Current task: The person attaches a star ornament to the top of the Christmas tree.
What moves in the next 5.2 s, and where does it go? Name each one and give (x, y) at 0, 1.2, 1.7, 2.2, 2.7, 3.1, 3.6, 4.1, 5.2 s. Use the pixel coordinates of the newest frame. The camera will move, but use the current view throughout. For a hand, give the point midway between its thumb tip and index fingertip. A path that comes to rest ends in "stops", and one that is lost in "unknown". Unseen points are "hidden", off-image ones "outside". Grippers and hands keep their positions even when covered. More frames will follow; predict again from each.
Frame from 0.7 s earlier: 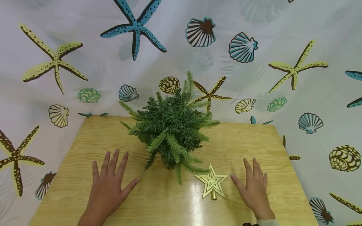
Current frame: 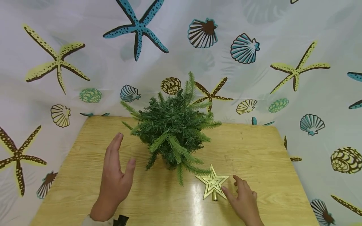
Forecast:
gold star tree topper: (213, 183) (213, 183) (214, 182) (216, 182) (216, 182) (221, 175) (226, 162) (238, 142) (235, 99)
left hand: (125, 142) (149, 119) (163, 114) (173, 114) (174, 117) stops
right hand: (214, 174) (206, 180) (203, 182) (206, 183) (208, 182) (211, 176) (216, 167) (226, 150) (222, 116)

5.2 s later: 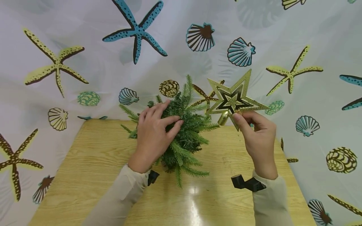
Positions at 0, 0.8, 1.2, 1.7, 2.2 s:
gold star tree topper: (232, 100) (197, 91) (193, 90) (189, 93) (191, 93)
right hand: (220, 117) (190, 108) (186, 107) (181, 108) (183, 109)

